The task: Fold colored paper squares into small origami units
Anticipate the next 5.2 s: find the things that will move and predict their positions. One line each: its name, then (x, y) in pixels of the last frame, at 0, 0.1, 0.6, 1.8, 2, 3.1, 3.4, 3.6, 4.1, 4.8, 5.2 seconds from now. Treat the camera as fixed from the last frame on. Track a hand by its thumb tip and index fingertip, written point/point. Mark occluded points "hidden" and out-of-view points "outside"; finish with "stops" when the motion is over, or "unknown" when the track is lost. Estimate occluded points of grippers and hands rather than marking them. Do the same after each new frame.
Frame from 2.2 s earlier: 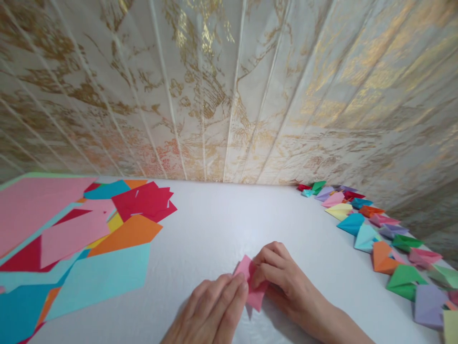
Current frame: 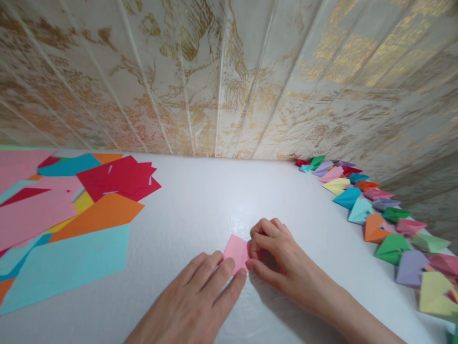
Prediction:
small folded pink origami paper: (236, 255) (237, 255) (239, 254) (234, 262) (234, 265) (234, 263) (234, 264) (234, 266) (233, 266) (228, 255) (226, 254)
left hand: (230, 319)/(245, 277) (231, 318)/(245, 275) (234, 337)/(248, 275) (225, 297)/(240, 267) (230, 287)/(234, 282) (237, 289)/(240, 284) (240, 298)/(240, 281) (237, 287)/(239, 280) (244, 297)/(242, 284) (229, 265)/(224, 280) (220, 259)/(219, 276)
right hand: (252, 258)/(256, 267) (252, 257)/(257, 267) (253, 261)/(247, 255) (250, 280)/(243, 269) (246, 283)/(241, 274) (249, 290)/(242, 271) (248, 287)/(243, 273) (250, 285)/(240, 272) (249, 278)/(240, 271) (239, 268)/(239, 274) (236, 258)/(237, 264)

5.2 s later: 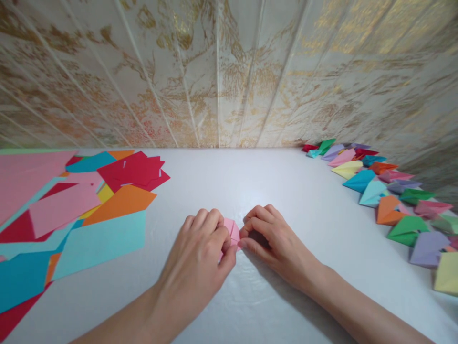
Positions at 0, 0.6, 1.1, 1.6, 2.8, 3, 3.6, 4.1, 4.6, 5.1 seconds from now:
small folded pink origami paper: (232, 235) (232, 235) (230, 237) (231, 238) (227, 237) (231, 234) (234, 246) (235, 242) (234, 243) (231, 245)
left hand: (227, 239)/(226, 253) (225, 237)/(224, 249) (226, 237)/(235, 238) (222, 237)/(233, 239) (192, 272)/(217, 247) (236, 273)/(236, 247) (233, 265)/(237, 250) (227, 244)/(236, 249) (233, 249)/(237, 249) (230, 247)/(233, 250)
right hand: (241, 238)/(243, 243) (243, 244)/(243, 250) (251, 247)/(235, 254) (252, 255)/(235, 262) (242, 272)/(226, 271) (249, 270)/(226, 275) (252, 243)/(234, 242) (250, 244)/(235, 245) (238, 245)/(237, 240) (237, 244)/(237, 241)

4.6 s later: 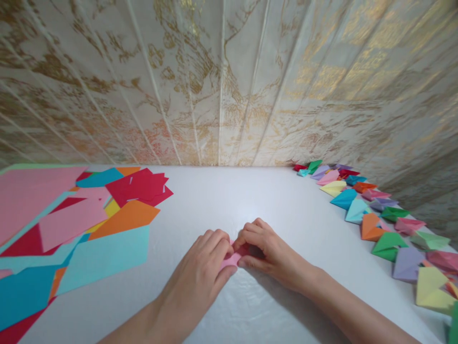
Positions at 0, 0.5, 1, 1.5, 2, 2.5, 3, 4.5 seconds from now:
left hand: (230, 264)/(234, 264) (228, 262)/(231, 265) (228, 256)/(232, 266) (227, 264)/(233, 266) (227, 264)/(232, 265) (229, 260)/(232, 266) (227, 264)/(231, 267) (215, 252)/(217, 257)
right hand: (236, 261)/(235, 256) (235, 260)/(234, 256) (239, 264)/(236, 259) (235, 258)/(236, 259) (235, 257)/(235, 258) (232, 259)/(234, 258) (233, 257)/(233, 257) (235, 247)/(234, 252)

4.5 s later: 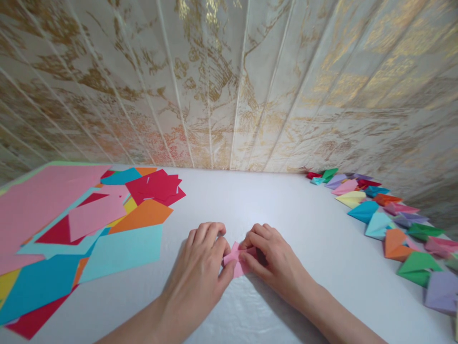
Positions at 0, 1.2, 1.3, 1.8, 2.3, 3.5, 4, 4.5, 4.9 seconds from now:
small folded pink origami paper: (235, 260) (243, 256) (241, 244) (239, 254) (233, 249) (234, 249) (238, 252) (235, 250) (245, 251)
left hand: (225, 255)/(227, 261) (235, 247)/(229, 251) (237, 242)/(228, 248) (225, 262)/(232, 269) (225, 248)/(222, 260) (219, 251)/(233, 252) (227, 250)/(232, 257) (230, 247)/(231, 257) (244, 253)/(237, 241)
right hand: (245, 252)/(245, 257) (245, 273)/(242, 245) (242, 276)/(242, 252) (250, 254)/(247, 263) (244, 244)/(248, 252) (252, 245)/(242, 243) (243, 252)/(233, 251) (237, 252)/(234, 256) (244, 253)/(235, 252)

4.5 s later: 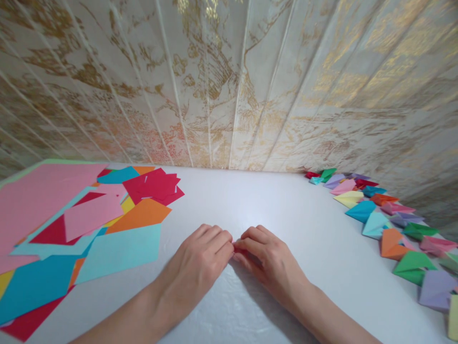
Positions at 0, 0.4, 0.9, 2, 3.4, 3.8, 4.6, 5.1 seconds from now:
small folded pink origami paper: (234, 249) (244, 252) (247, 252) (241, 264) (236, 260) (237, 257) (239, 256) (235, 258)
left hand: (228, 247)/(230, 257) (243, 253)/(236, 241) (240, 266)/(240, 236) (239, 256)/(242, 265) (230, 247)/(228, 253) (229, 245)/(224, 257) (243, 256)/(240, 274) (237, 250)/(232, 273)
right hand: (236, 252)/(233, 256) (244, 254)/(234, 252) (248, 255)/(239, 257) (246, 259)/(238, 261) (237, 276)/(234, 276) (247, 256)/(243, 263) (255, 256)/(245, 263) (248, 263)/(241, 268)

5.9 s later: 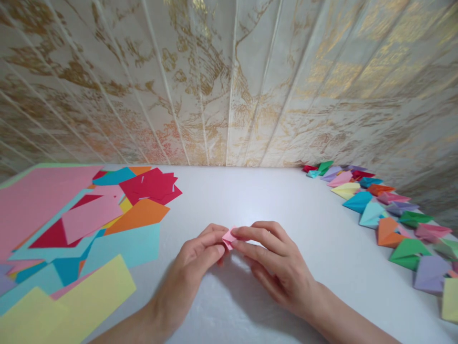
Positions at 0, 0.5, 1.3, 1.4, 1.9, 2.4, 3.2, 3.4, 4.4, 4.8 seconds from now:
small folded pink origami paper: (229, 240) (230, 238) (228, 239) (227, 240) (227, 239) (239, 255) stops
left hand: (228, 241)/(238, 253) (232, 241)/(235, 248) (227, 242)/(228, 257) (227, 241)/(226, 257) (229, 239)/(229, 246) (236, 254)/(232, 263) (235, 253)/(236, 265) (233, 254)/(231, 264) (230, 252)/(232, 260) (234, 250)/(236, 243)
right hand: (253, 256)/(228, 244) (248, 254)/(228, 244) (251, 265)/(226, 251) (250, 265)/(225, 254) (248, 269)/(223, 255) (242, 254)/(236, 258) (242, 247)/(244, 265) (236, 257)/(238, 264) (246, 260)/(245, 253) (254, 261)/(243, 267)

